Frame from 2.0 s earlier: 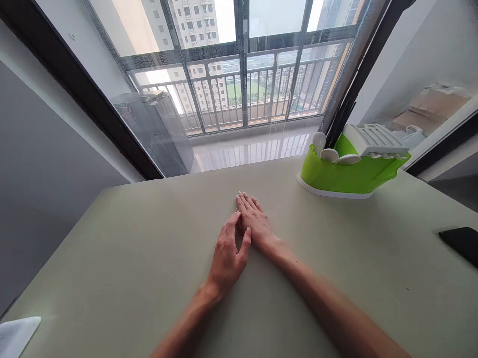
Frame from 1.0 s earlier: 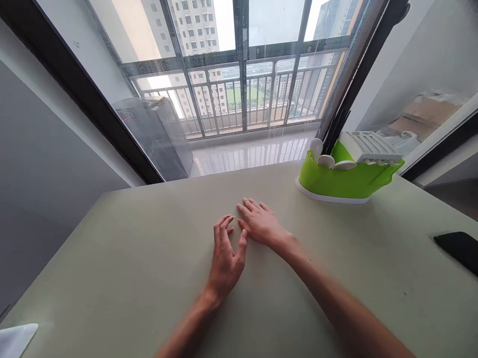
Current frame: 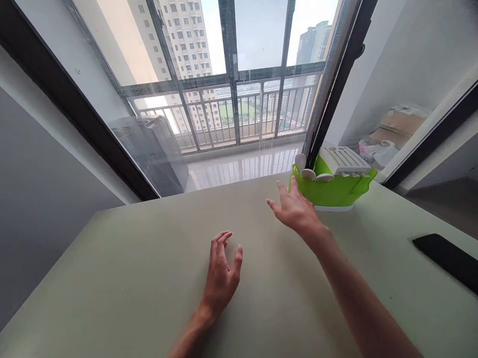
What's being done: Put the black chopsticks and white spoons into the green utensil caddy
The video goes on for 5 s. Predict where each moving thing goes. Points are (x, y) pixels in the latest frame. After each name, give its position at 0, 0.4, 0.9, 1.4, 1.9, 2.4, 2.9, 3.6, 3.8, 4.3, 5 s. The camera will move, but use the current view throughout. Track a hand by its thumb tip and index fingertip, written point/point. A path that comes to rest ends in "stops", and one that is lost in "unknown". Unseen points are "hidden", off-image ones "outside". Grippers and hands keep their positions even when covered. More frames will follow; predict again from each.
green utensil caddy: (332, 185) (332, 185) (332, 185) (331, 185) (326, 187) (323, 187) (318, 188) (302, 192) (295, 195) (286, 200) (284, 203)
bunch of black chopsticks: (314, 149) (314, 149) (314, 149) (313, 151) (308, 153) (305, 154) (300, 155) (284, 161) (277, 164) (267, 169) (265, 170)
bunch of white spoons: (308, 172) (308, 172) (308, 172) (308, 174) (305, 175) (303, 176) (299, 179) (283, 185) (276, 188) (266, 194) (264, 196)
left hand: (238, 248)/(234, 235) (239, 248)/(235, 236) (240, 249)/(237, 237) (241, 250)/(240, 240) (242, 251)/(242, 243) (244, 252)/(244, 245) (255, 264)/(254, 243) (255, 265)/(256, 243) (259, 270)/(262, 250) (257, 271)/(264, 257) (259, 271)/(263, 249)
right hand: (270, 199)/(280, 182) (271, 200)/(281, 183) (272, 201)/(281, 187) (272, 202)/(279, 194) (266, 205)/(275, 197) (266, 204)/(274, 200) (263, 206)/(270, 202) (248, 215)/(255, 215) (244, 219)/(250, 219) (235, 229)/(241, 229) (291, 181)/(295, 170)

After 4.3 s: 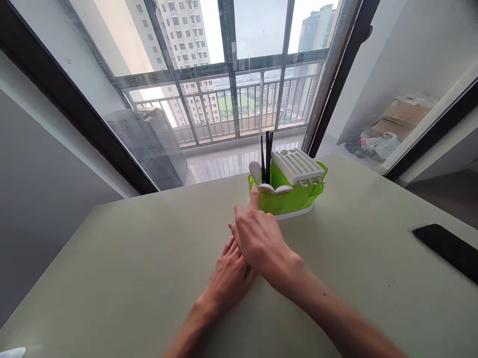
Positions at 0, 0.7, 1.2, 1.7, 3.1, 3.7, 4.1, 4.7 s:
green utensil caddy: (286, 191) (284, 193) (282, 195) (272, 200) (251, 215) (257, 217) (268, 214) (268, 214)
bunch of black chopsticks: (267, 159) (264, 160) (265, 161) (257, 167) (228, 185) (234, 184) (238, 167) (224, 167)
bunch of white spoons: (265, 185) (264, 186) (262, 187) (251, 190) (219, 215) (228, 214) (256, 216) (256, 216)
left hand: (256, 261)/(263, 248) (259, 262)/(262, 241) (258, 261)/(261, 240) (258, 260)/(261, 241) (253, 258)/(262, 253) (264, 277)/(280, 277) (215, 174)/(204, 159) (230, 167)/(226, 165)
right hand: (235, 221)/(240, 221) (292, 171)/(296, 159) (285, 170)/(293, 158) (274, 180)/(284, 164) (242, 209)/(251, 188) (265, 224)/(257, 203) (297, 237)/(281, 196) (345, 248)/(322, 211)

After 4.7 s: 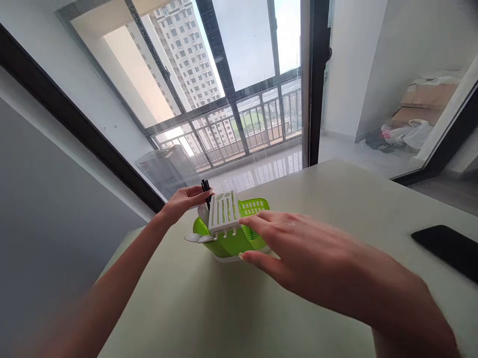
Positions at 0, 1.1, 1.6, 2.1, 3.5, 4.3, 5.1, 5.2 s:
bunch of black chopsticks: (207, 194) (202, 197) (162, 191) (149, 272) (146, 324) stops
left hand: (211, 193)/(214, 191) (203, 189)/(202, 184) (129, 180)/(129, 182) (144, 235)/(139, 239) (188, 246)/(184, 219) (219, 244)/(217, 199) (225, 239)/(218, 216) (225, 239)/(218, 218)
right hand: (255, 256)/(245, 228) (255, 260)/(244, 231) (258, 259)/(245, 232) (256, 265)/(242, 237) (253, 269)/(244, 243) (254, 264)/(243, 236) (256, 263)/(245, 239) (255, 262)/(245, 239)

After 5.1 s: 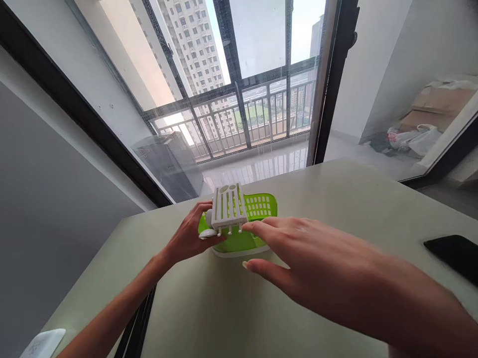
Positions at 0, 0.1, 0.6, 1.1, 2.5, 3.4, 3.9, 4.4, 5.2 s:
green utensil caddy: (238, 224) (238, 224) (238, 224) (238, 224) (238, 224) (238, 224) (238, 224) (222, 227) (159, 231)
bunch of white spoons: (209, 228) (209, 229) (208, 228) (206, 228) (158, 273) (161, 309) (146, 326) stops
left hand: (224, 234)/(217, 210) (224, 234)/(217, 212) (227, 234)/(215, 198) (224, 231)/(214, 205) (177, 233)/(169, 249) (183, 266)/(171, 274) (189, 227)/(184, 211) (227, 227)/(230, 211) (168, 227)/(167, 215)
right hand: (260, 266)/(248, 238) (259, 265)/(249, 238) (260, 266)/(250, 240) (260, 267)/(249, 239) (259, 270)/(247, 239) (259, 269)/(244, 236) (259, 272)/(246, 241) (254, 272)/(245, 241) (257, 277)/(245, 243)

